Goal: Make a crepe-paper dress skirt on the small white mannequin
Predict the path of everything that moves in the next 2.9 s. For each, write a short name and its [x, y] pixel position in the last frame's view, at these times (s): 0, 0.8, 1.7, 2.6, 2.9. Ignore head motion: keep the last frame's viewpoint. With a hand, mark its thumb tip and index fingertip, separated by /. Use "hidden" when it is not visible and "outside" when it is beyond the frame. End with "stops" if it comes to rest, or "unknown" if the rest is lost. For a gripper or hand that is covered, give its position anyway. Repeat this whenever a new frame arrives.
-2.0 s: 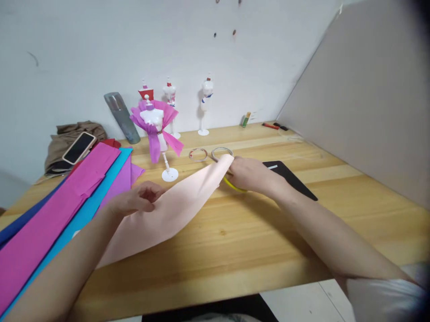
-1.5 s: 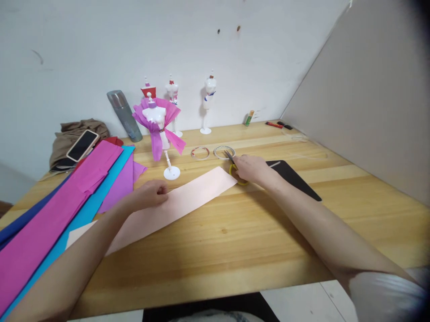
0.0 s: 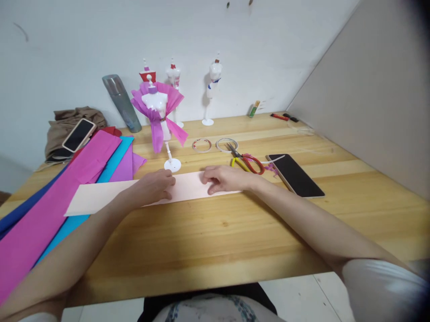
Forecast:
left hand: [169, 193]/[169, 192] [171, 193]/[168, 195] [169, 183]/[167, 189] [160, 178]/[164, 183] [171, 184]/[167, 183]
right hand: [208, 191]/[208, 186] [203, 194]/[207, 190] [205, 189]/[198, 181] [217, 172]/[213, 171] [215, 179]/[211, 172]

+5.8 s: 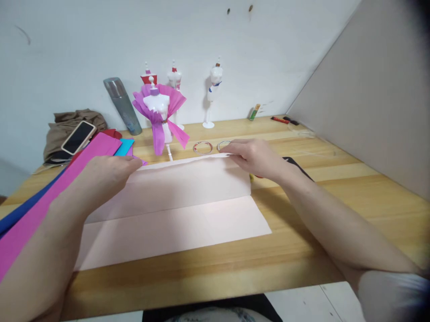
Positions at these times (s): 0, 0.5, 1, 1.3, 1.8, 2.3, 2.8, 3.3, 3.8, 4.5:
pale pink crepe paper sheet: [168, 207] [167, 215] [168, 215] [168, 216] [169, 215] [167, 212] [167, 214] [167, 218] [167, 220] [164, 214]

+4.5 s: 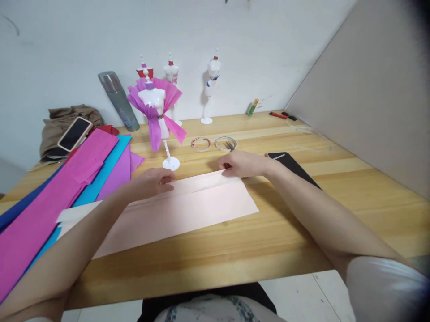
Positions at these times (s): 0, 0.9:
left hand: [172, 186]/[171, 183] [194, 179]/[185, 176]
right hand: [228, 172]/[230, 171] [242, 164]/[246, 163]

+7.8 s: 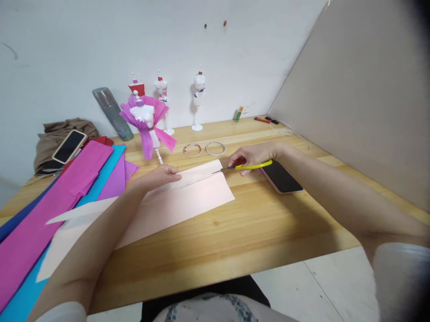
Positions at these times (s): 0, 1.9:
scissors with yellow and red handles: [241, 165] [232, 170]

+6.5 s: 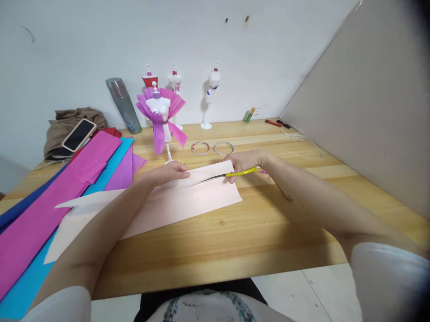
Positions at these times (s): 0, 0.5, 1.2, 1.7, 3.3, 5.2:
scissors with yellow and red handles: [232, 174] [231, 175] [223, 176] [221, 177] [216, 177] [238, 189]
right hand: [232, 187]/[221, 181] [233, 189]/[222, 182] [227, 189]/[219, 181] [224, 189]/[217, 182] [218, 192]/[207, 183] [228, 198]/[223, 187]

